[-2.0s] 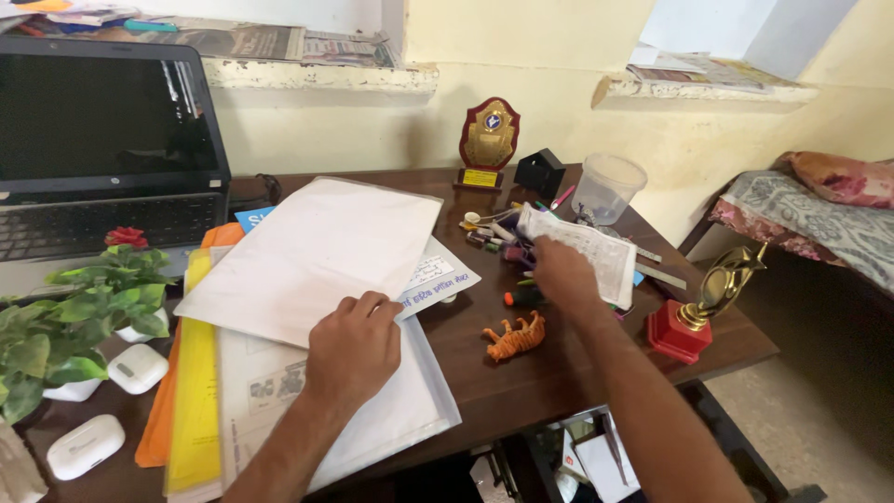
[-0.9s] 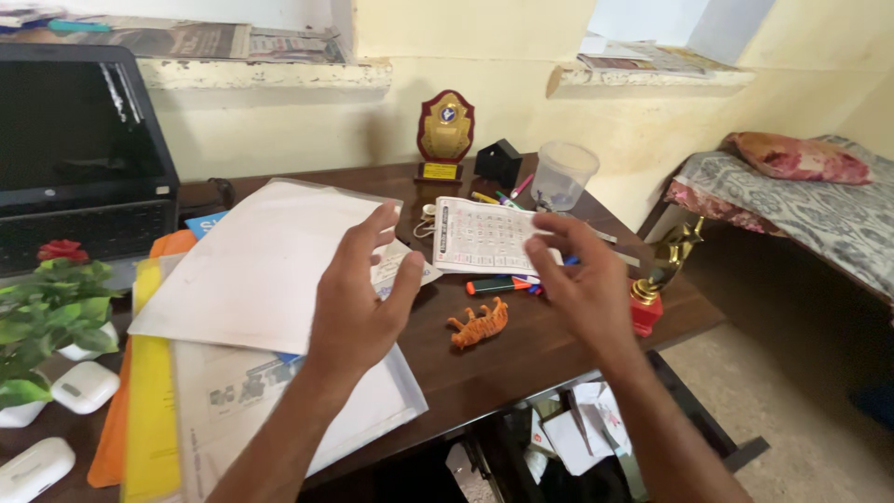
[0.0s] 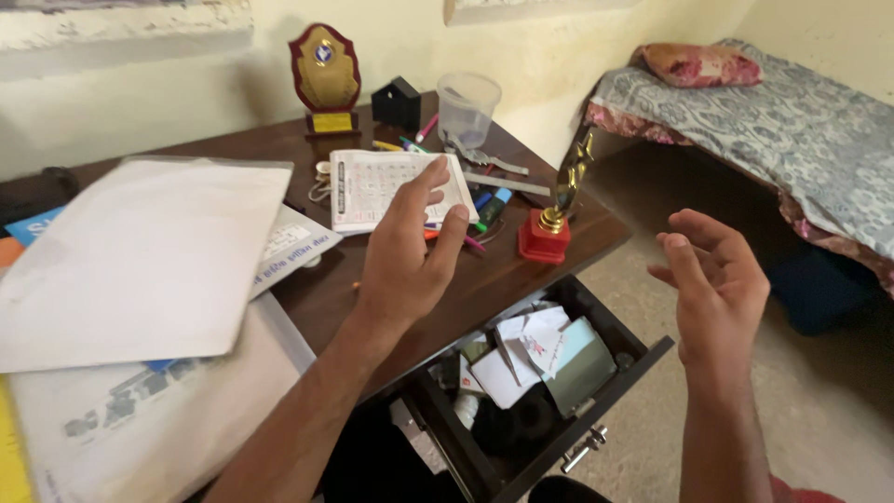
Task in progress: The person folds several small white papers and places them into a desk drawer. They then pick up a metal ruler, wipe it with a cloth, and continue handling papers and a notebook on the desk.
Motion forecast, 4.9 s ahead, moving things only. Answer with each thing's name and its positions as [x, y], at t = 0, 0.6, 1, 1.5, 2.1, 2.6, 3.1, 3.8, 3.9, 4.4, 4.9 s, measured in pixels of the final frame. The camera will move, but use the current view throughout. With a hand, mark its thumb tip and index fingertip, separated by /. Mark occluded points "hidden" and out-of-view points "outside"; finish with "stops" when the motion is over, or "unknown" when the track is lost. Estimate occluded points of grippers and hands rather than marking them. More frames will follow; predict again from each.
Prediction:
silver metal wristwatch: [478, 156] [478, 156] [478, 156] [484, 139] [484, 147] [498, 127] [515, 58] [589, 134] [586, 164] [559, 286] [536, 327]
left hand: [462, 211]/[440, 161] [491, 207]/[482, 181] [490, 156]/[487, 144] [477, 110]/[471, 121] [472, 113]/[468, 128] [469, 99]/[472, 116] [459, 57]/[469, 53] [515, 170]/[534, 149] [519, 197]/[537, 179] [539, 309]/[543, 290] [523, 345]/[523, 338]
right hand: [676, 237]/[681, 217] [631, 206]/[633, 192] [597, 160]/[598, 149] [535, 145]/[534, 138] [520, 163]/[524, 160] [537, 134]/[541, 127] [580, 50]/[582, 37] [687, 59]/[710, 27] [676, 91]/[694, 62] [616, 236]/[625, 217] [580, 287]/[583, 279]

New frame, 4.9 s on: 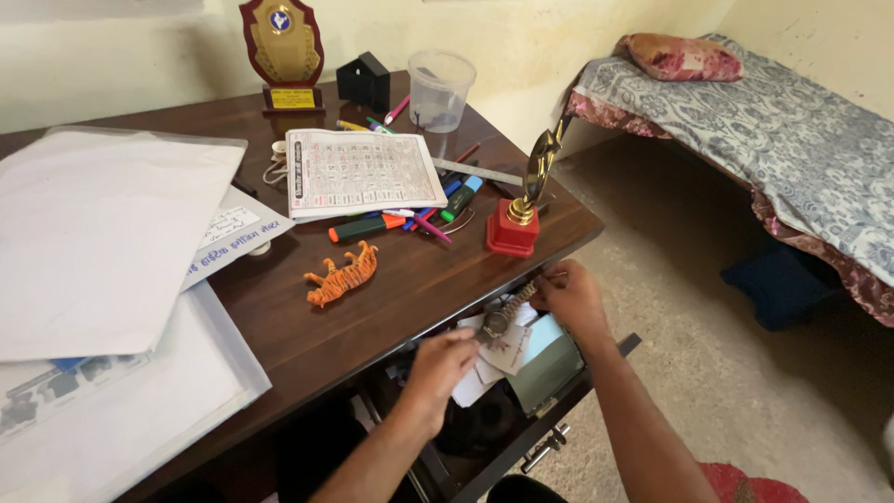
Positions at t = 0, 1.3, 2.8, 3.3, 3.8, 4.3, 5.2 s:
steel ruler: [478, 172] [478, 172] [478, 172] [464, 145] [459, 146] [459, 152] [485, 118]
left hand: [476, 344]/[479, 335] [437, 248]/[436, 217] [446, 196]/[450, 178] [440, 196]/[440, 181] [440, 190]/[435, 174] [445, 192]/[436, 177] [427, 187]/[421, 172]
right hand: [540, 282]/[545, 274] [574, 232]/[584, 224] [528, 182]/[534, 170] [508, 181]/[511, 168] [504, 179]/[507, 170] [502, 181]/[503, 173] [560, 123]/[560, 113]

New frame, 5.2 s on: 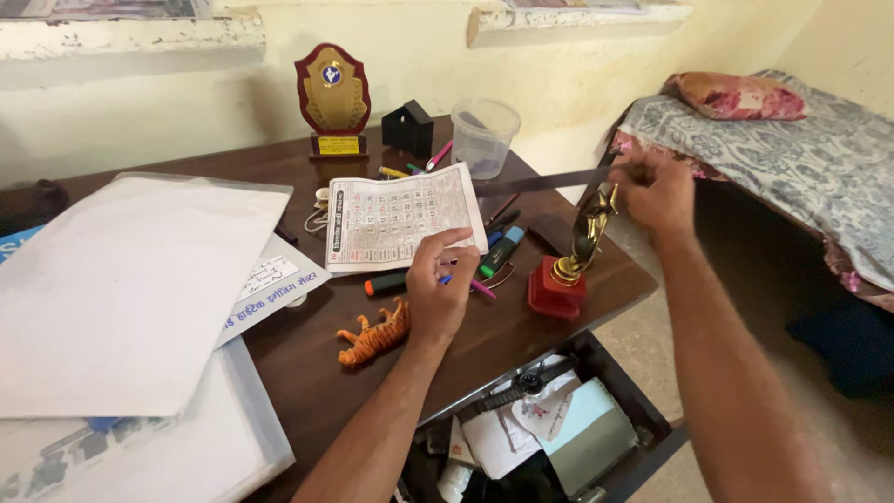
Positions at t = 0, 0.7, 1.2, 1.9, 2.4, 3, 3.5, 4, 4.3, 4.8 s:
steel ruler: [538, 183] [498, 99] [262, 242] outside outside outside outside outside [99, 310] [100, 301]
frayed beige cloth: hidden hidden outside outside outside outside outside outside outside [4, 372]
left hand: [473, 253]/[467, 236] [370, 240]/[401, 216] outside outside outside unknown
right hand: [614, 181]/[615, 170] [574, 42]/[603, 45] outside/[3, 367] outside outside outside outside [37, 383]/outside outside [6, 434]/outside

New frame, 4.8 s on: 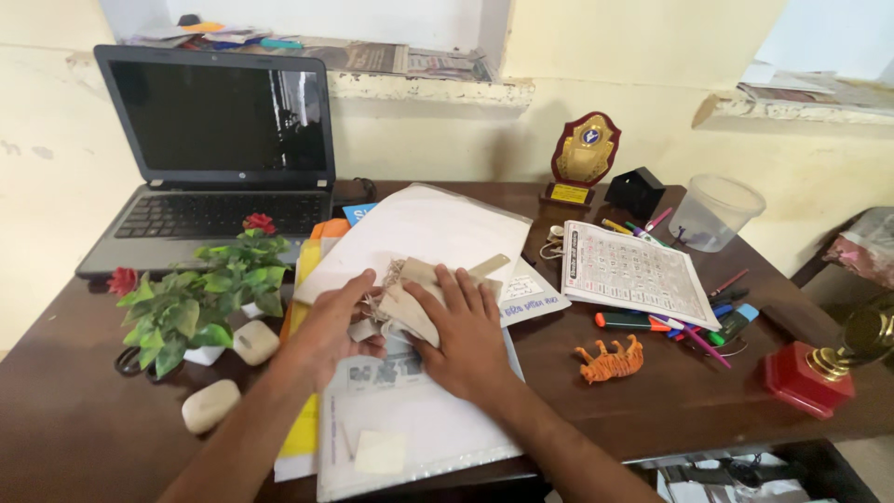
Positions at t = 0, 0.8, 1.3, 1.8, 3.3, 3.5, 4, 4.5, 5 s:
steel ruler: [485, 267] [465, 254] [485, 243] hidden [504, 257] [425, 274] [388, 282] [504, 250] [409, 277]
frayed beige cloth: [416, 298] [389, 291] [401, 270] [401, 258] [406, 270] [462, 238] [439, 256] [410, 276] [444, 250]
left hand: [369, 273]/[388, 297] [337, 266]/[366, 273] [343, 264]/[363, 288] [364, 273]/[384, 303] [367, 283]/[369, 325] [351, 273]/[351, 317] [342, 272]/[346, 311] [350, 274]/[352, 316] [351, 274]/[354, 316]
right hand: [413, 339]/[409, 283] [377, 370]/[360, 304] [402, 308]/[381, 279] [417, 277]/[402, 243] [416, 285]/[410, 270] [459, 253]/[461, 245] [446, 271]/[451, 244] [442, 291]/[429, 266] [464, 266]/[463, 253]

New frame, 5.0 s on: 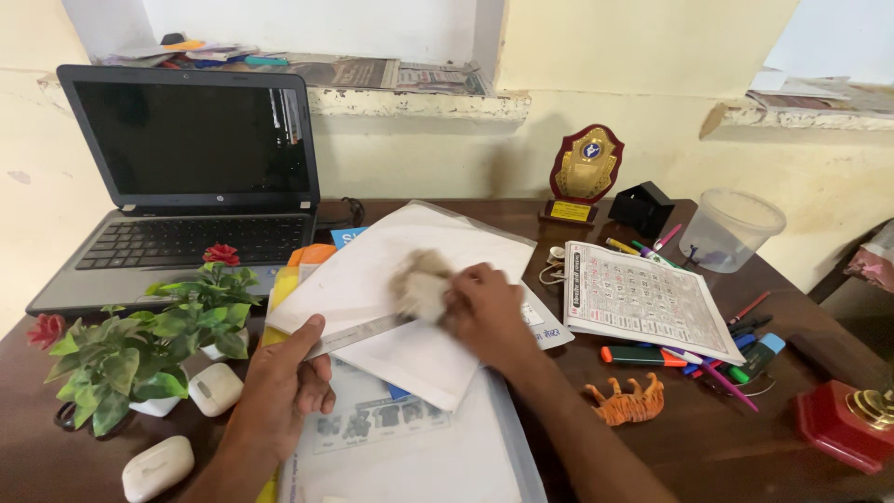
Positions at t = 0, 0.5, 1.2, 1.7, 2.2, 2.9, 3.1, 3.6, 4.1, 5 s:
steel ruler: [380, 326] [416, 320] [401, 336] [389, 341] [402, 331] [408, 326] [390, 337] [399, 327] [447, 301] [391, 325]
frayed beige cloth: [425, 288] [459, 252] [433, 284] [395, 305] [450, 267] [463, 258] [407, 294] [450, 265] [336, 362] [435, 275]
left hand: [313, 323]/[315, 373] [357, 355]/[358, 351] [342, 340]/[360, 343] [295, 303]/[373, 331] [298, 310]/[367, 338] [315, 320]/[368, 339] [308, 315]/[366, 333] [286, 308]/[360, 339] [280, 310]/[348, 315] [282, 308]/[352, 332]
right hand: [446, 308]/[445, 293] [482, 266]/[479, 262] [449, 288]/[464, 286] [411, 325]/[410, 296] [454, 282]/[468, 273] [474, 272]/[488, 270] [421, 322]/[426, 296] [458, 282]/[474, 275] [400, 372]/[359, 345] [439, 281]/[438, 271]

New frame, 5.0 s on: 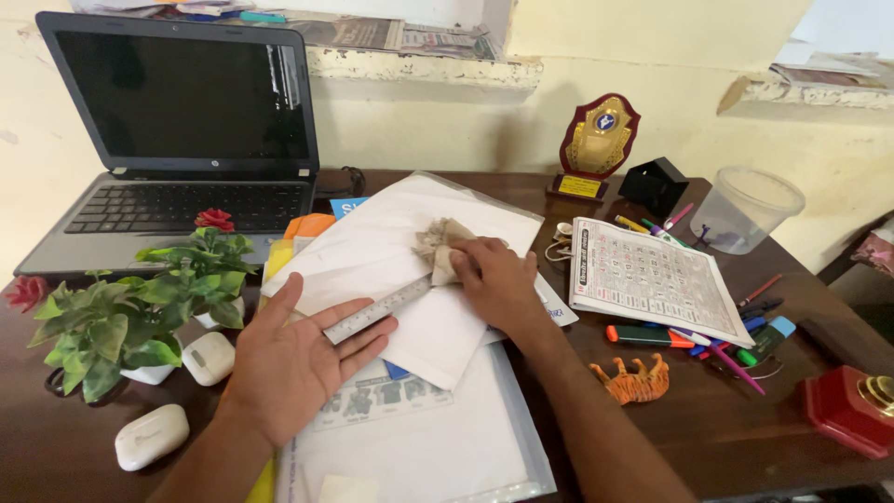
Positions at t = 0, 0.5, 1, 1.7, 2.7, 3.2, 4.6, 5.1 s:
steel ruler: [401, 298] [415, 294] [413, 286] [418, 285] [379, 327] [382, 320] [389, 303] [394, 304]
frayed beige cloth: [446, 249] [471, 239] [467, 225] [453, 222] [413, 281] [418, 281] [448, 251] [463, 252]
left hand: [290, 275]/[360, 303] [319, 290]/[351, 294] [358, 330]/[372, 302] [358, 354]/[389, 303] [289, 281]/[358, 289] [266, 277]/[356, 289] [290, 284]/[351, 293] [303, 286]/[357, 295]
right hand: [450, 255]/[449, 245] [484, 246]/[485, 232] [491, 238]/[486, 218] [479, 238]/[471, 214] [407, 299]/[421, 273] [410, 297]/[413, 263] [455, 256]/[460, 237] [468, 256]/[474, 243]

